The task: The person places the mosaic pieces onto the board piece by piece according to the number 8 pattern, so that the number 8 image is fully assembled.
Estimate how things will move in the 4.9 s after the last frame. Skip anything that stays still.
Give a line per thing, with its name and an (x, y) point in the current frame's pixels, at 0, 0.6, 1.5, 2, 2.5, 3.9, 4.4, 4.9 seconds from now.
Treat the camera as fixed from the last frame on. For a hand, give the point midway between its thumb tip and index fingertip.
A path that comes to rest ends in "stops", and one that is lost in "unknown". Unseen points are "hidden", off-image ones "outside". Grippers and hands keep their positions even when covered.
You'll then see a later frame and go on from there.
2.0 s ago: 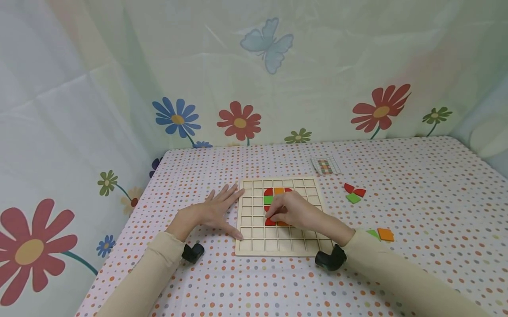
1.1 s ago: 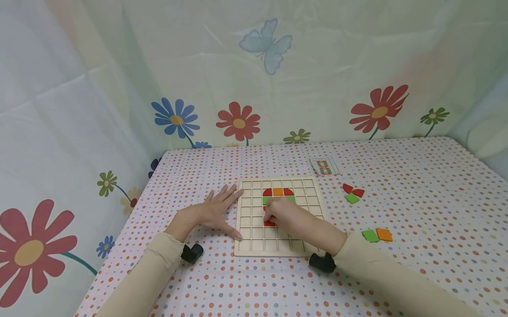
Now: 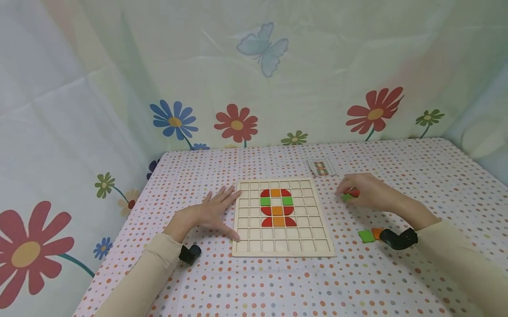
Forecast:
green square tile: (347, 197) (348, 198) (351, 201) (311, 214) (292, 231) stops
right hand: (350, 202) (357, 205) (360, 203) (318, 214) (300, 230) (298, 232) (302, 231) (349, 236)

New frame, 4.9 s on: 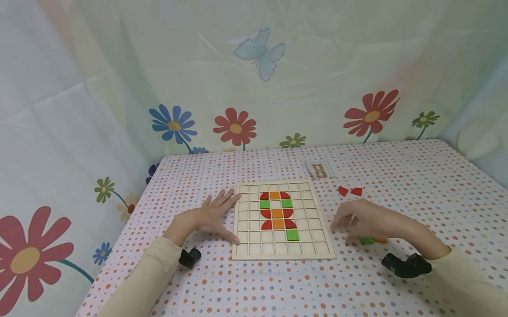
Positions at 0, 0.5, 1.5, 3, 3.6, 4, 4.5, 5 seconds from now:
green square tile: (367, 240) (364, 234) (345, 226) (267, 236) stops
right hand: (348, 237) (372, 236) (352, 232) (274, 234) (274, 236) (275, 234) (310, 230) (386, 241)

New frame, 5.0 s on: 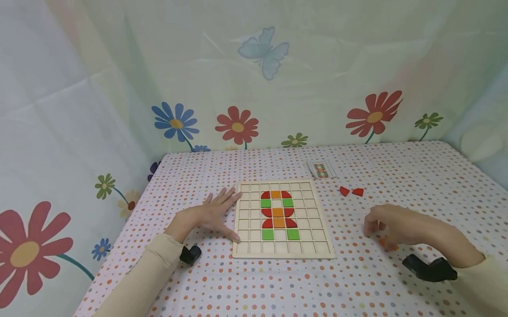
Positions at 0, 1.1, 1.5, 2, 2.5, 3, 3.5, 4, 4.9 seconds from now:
orange square tile: (388, 244) (373, 239) (335, 233) (296, 244) (282, 243) stops
right hand: (387, 242) (381, 240) (343, 236) (305, 245) (291, 240) (289, 242) (289, 245) (290, 245) (364, 189)

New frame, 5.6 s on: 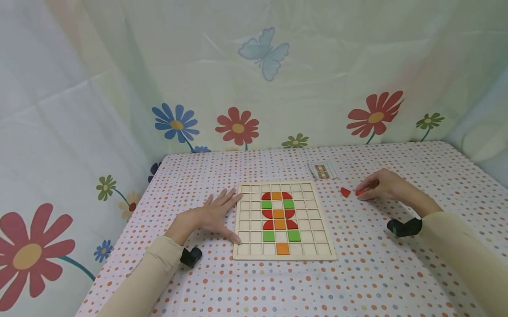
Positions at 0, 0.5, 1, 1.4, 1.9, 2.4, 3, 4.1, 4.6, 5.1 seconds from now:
red quarter-circle tile: (360, 191) (360, 196) (341, 206) (336, 211) (319, 226) (303, 237) (295, 248) stops
right hand: (371, 195) (367, 199) (347, 210) (340, 218) (325, 229) (309, 242) (300, 247) (303, 246) (344, 195) (355, 190)

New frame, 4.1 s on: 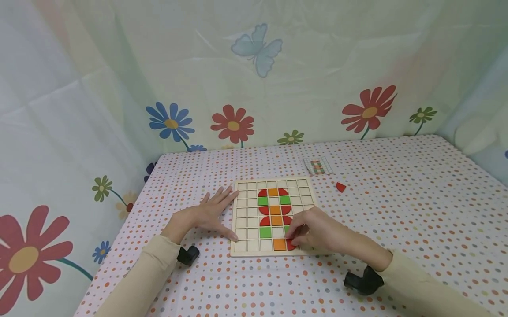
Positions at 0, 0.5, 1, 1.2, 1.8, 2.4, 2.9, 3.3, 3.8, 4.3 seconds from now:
red quarter-circle tile: (341, 187) (341, 187) (340, 185) (340, 185) (333, 184) (275, 225) (264, 243) (267, 244) (267, 244) hidden
right hand: (300, 241) (339, 190) (350, 185) (350, 185) (339, 187) (283, 224) (271, 241) (273, 244) (275, 244) unknown

